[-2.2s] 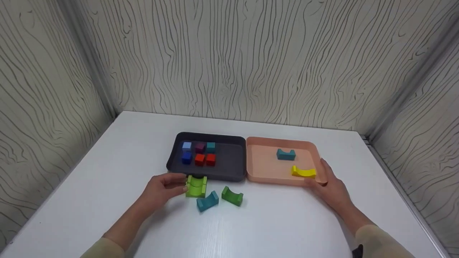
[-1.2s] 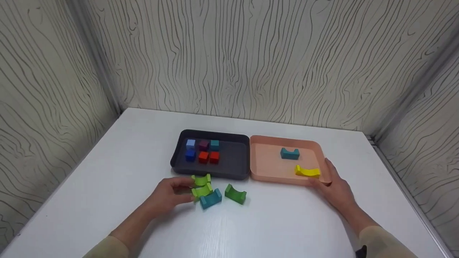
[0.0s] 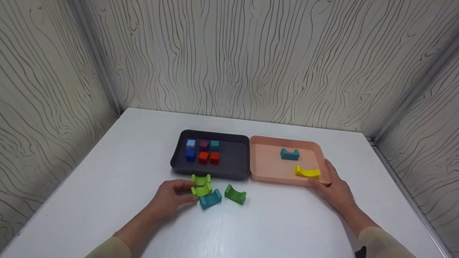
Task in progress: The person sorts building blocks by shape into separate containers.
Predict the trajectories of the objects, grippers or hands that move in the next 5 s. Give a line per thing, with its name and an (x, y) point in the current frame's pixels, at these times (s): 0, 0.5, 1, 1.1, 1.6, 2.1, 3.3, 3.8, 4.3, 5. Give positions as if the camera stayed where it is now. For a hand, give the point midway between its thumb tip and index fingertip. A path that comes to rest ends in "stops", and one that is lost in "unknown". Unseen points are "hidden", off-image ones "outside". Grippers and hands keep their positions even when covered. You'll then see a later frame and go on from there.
lime green arch block: (202, 191) (200, 181) (209, 163) (212, 160) (240, 144) (270, 138) (299, 149) (301, 158) (300, 161) (302, 163)
left hand: (204, 197) (200, 186) (208, 168) (211, 165) (238, 150) (269, 143) (298, 153) (301, 161) stops

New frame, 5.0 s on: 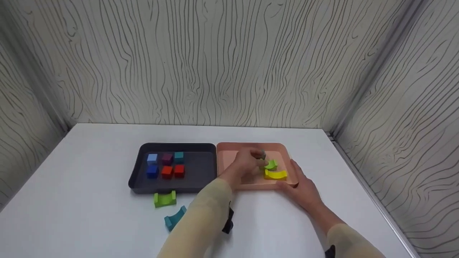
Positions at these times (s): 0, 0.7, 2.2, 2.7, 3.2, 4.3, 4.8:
left hand: (272, 164) (265, 154) (186, 175) (164, 191) (159, 201) (168, 204) (170, 204)

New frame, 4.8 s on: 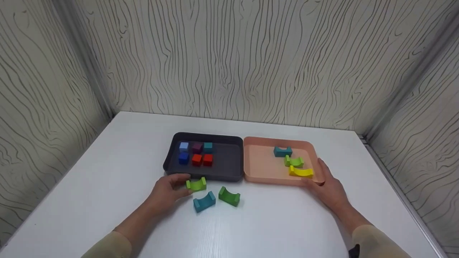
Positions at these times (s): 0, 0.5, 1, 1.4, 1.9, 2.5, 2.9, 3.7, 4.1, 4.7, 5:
lime green arch block: (196, 185) (196, 185) (196, 187) (195, 187) (194, 178) (210, 155) (247, 143) (276, 143) (277, 151) (277, 156) (277, 159)
left hand: (198, 189) (197, 189) (197, 190) (196, 190) (195, 181) (210, 159) (247, 146) (276, 147) (278, 155) (277, 157) (277, 160)

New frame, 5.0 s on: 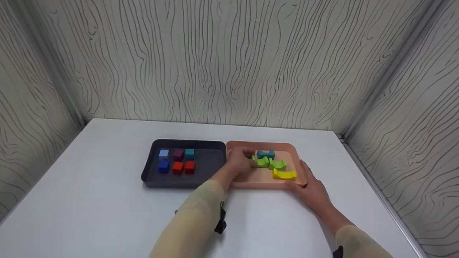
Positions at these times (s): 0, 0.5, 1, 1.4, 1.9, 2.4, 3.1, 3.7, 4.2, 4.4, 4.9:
left hand: (261, 163) (264, 154) (254, 144) (233, 152) (202, 170) (189, 194) (192, 212) (194, 216) (193, 218) (193, 217) (190, 210)

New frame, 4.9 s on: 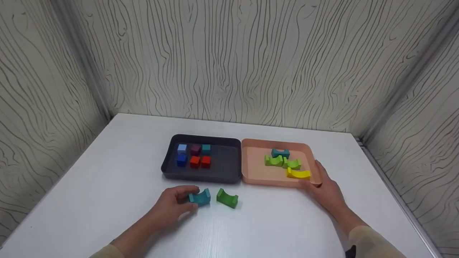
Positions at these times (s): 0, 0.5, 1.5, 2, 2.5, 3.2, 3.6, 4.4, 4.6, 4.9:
teal arch block: (200, 197) (197, 178) (236, 133) (257, 121) (265, 136) (262, 144) (262, 146) (260, 152) stops
left hand: (205, 202) (201, 184) (238, 139) (259, 127) (268, 141) (265, 149) (266, 151) (269, 152) (269, 149) (267, 143)

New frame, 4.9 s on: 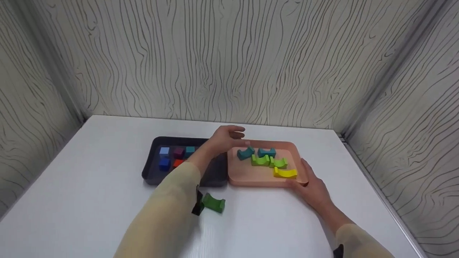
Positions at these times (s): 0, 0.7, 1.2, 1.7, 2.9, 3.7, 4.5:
dark green arch block: (214, 204) (214, 204) (214, 204) (214, 204) (215, 208) (217, 209) (228, 192)
left hand: (253, 142) (224, 171) (211, 195) (214, 200) (217, 207) (217, 207) (229, 190)

